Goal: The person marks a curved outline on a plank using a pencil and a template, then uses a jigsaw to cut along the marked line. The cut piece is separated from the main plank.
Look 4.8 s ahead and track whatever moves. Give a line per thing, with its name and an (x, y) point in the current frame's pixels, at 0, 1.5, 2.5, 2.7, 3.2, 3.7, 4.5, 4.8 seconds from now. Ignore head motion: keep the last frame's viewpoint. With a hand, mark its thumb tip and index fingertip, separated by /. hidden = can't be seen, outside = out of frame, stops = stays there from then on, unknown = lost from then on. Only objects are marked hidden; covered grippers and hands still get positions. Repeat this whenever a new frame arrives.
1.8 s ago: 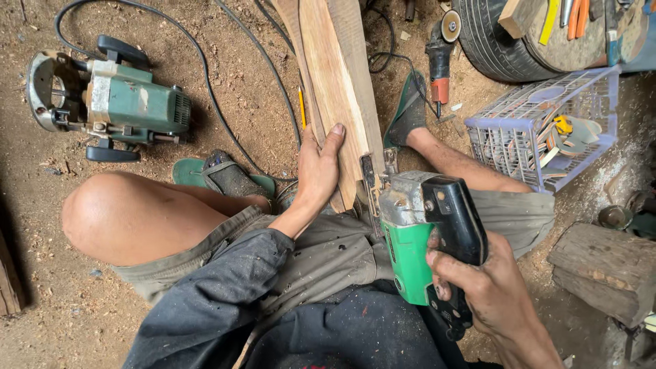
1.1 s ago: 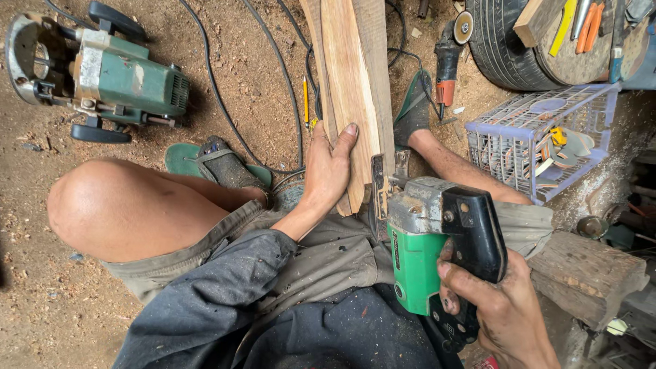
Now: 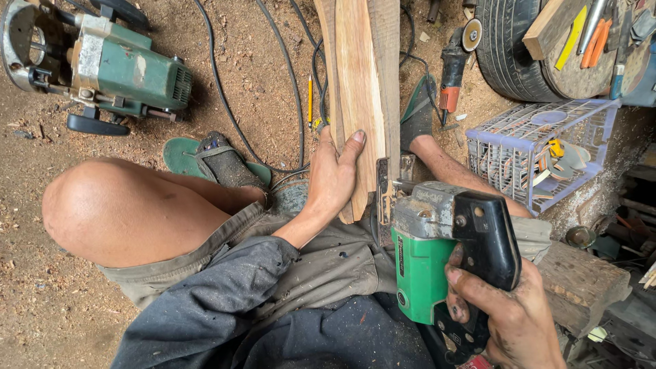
green and black jigsaw: (443, 254) (431, 235) (421, 229) (418, 227) (411, 227) (411, 227) (406, 219) (405, 221)
left hand: (359, 133)/(348, 126) (365, 143)/(345, 133) (359, 140)/(343, 134) (358, 141)/(342, 134) (354, 139)/(334, 130) (355, 136)/(332, 127) (340, 125)/(329, 130) (342, 126)/(326, 130)
right hand: (453, 278)/(453, 262) (437, 247)/(440, 239) (426, 243)/(427, 239) (422, 243)/(423, 239) (415, 243)/(415, 237) (413, 235)/(416, 229) stops

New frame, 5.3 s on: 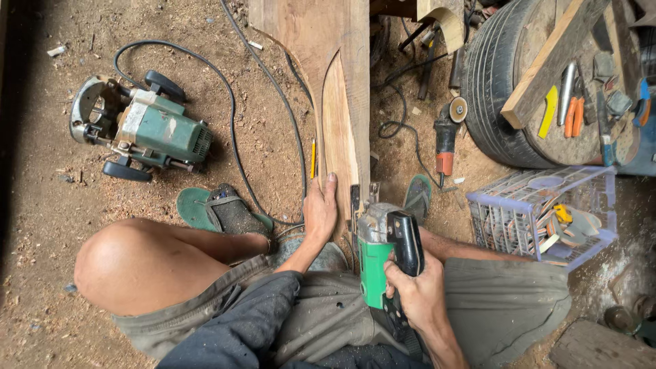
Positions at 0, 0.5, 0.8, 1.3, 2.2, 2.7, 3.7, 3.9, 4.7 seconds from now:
green and black jigsaw: (384, 254) (389, 249) (393, 271) (399, 252) (385, 242) (392, 247) (399, 246) stops
left hand: (331, 172)/(322, 176) (268, 142)/(255, 134) (343, 187)/(321, 164) (350, 234)/(335, 215) (330, 167)/(301, 134) (334, 161)/(326, 166) (340, 163)/(324, 167) stops
right hand: (387, 261)/(389, 257) (390, 258)/(394, 254) (387, 270)/(391, 262) (392, 272)/(398, 258) (387, 263)/(391, 257) (393, 261)/(395, 257) (406, 263)/(406, 258) (407, 263)/(407, 255) (406, 256)/(407, 251)

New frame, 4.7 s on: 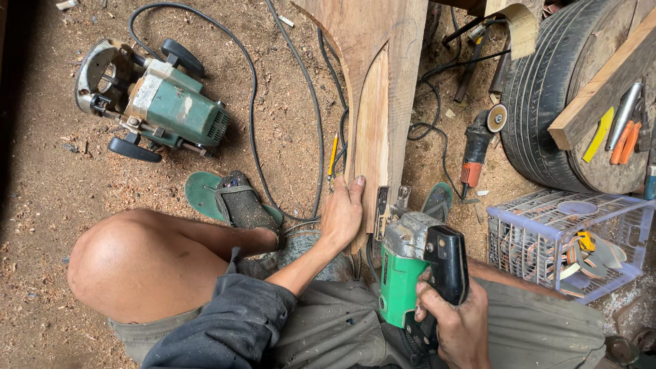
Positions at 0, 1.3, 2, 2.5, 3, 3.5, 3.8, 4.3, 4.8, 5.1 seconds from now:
green and black jigsaw: (415, 270) (415, 264) (415, 261) (416, 258) (414, 257) (415, 254) (415, 252) (414, 249) stops
right hand: (421, 287)/(421, 280) (419, 283)/(420, 275) (420, 279)/(422, 272) (420, 276)/(422, 269) (420, 273)/(421, 267) (419, 271)/(422, 263) (420, 270)/(421, 262) (419, 266)/(421, 259) (420, 264)/(421, 256) (420, 262)/(421, 253)

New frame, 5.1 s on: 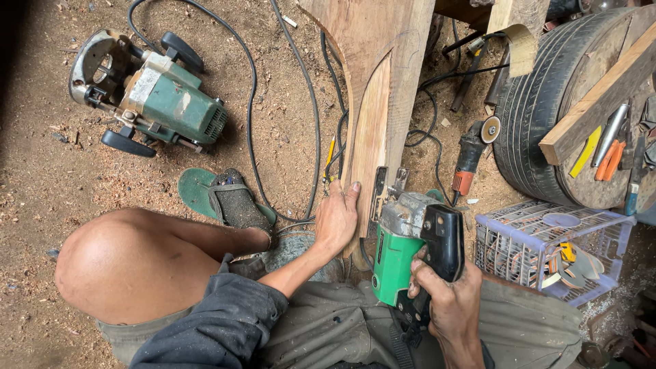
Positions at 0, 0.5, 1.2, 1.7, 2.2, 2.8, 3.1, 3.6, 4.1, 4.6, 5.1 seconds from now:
green and black jigsaw: (411, 250) (411, 247) (413, 242) (413, 239) (414, 238) (414, 235) (415, 233) (414, 234) (414, 239) (415, 233) (414, 231)
left hand: (356, 184)/(343, 190) (355, 184)/(343, 190) (355, 185)/(342, 191) (356, 186)/(340, 189) (355, 185)/(342, 193) (354, 186)/(341, 192) (354, 187)/(341, 192) (349, 177)/(341, 186) (360, 138)/(352, 149) stops
right hand: (416, 266)/(417, 257) (415, 263)/(416, 255) (418, 259)/(418, 250) (419, 257)/(419, 247) (419, 254)/(418, 245) (418, 252)/(419, 243) (418, 249)/(420, 240) (416, 238)/(421, 237) (415, 234)/(443, 201) (417, 232)/(439, 216) (417, 230)/(439, 214)

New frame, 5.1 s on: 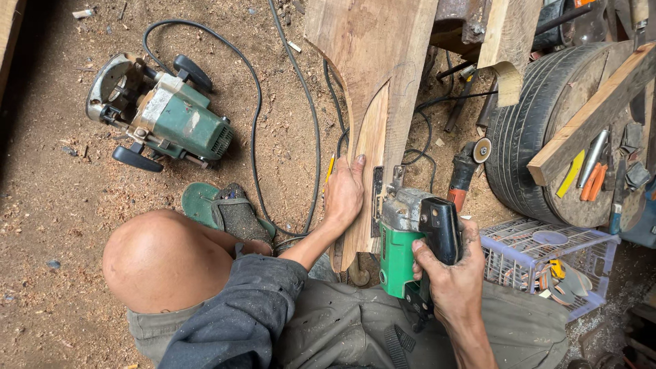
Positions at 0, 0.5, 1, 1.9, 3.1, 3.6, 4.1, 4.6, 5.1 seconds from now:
green and black jigsaw: (413, 243) (412, 241) (414, 237) (415, 233) (415, 226) (415, 223) (414, 219) stops
right hand: (416, 243)/(436, 228) (415, 241)/(436, 225) (416, 238)/(437, 220) (417, 234)/(439, 214) (417, 228)/(440, 207) (417, 225)/(439, 204) (417, 222)/(440, 200) (417, 219)/(440, 196) (417, 216)/(440, 196)

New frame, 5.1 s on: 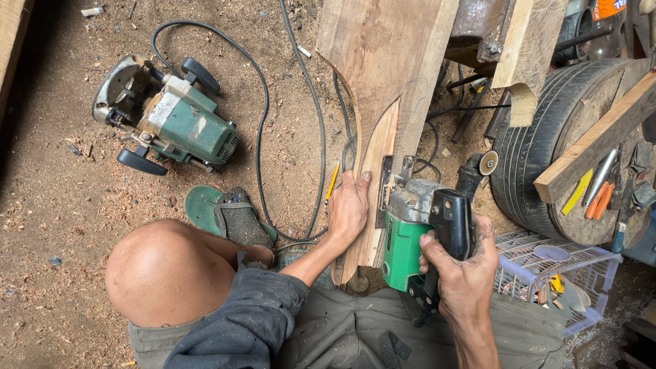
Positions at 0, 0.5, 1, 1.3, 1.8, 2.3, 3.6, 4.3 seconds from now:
green and black jigsaw: (420, 236) (420, 234) (420, 231) (421, 229) (421, 227) (422, 227) (420, 222) (420, 217)
right hand: (424, 238)/(448, 219) (424, 236)/(448, 215) (424, 233)/(448, 214) (424, 232)/(448, 212) (425, 230)/(448, 207) (424, 228)/(449, 205) (424, 229)/(424, 226) (424, 226)/(424, 222)

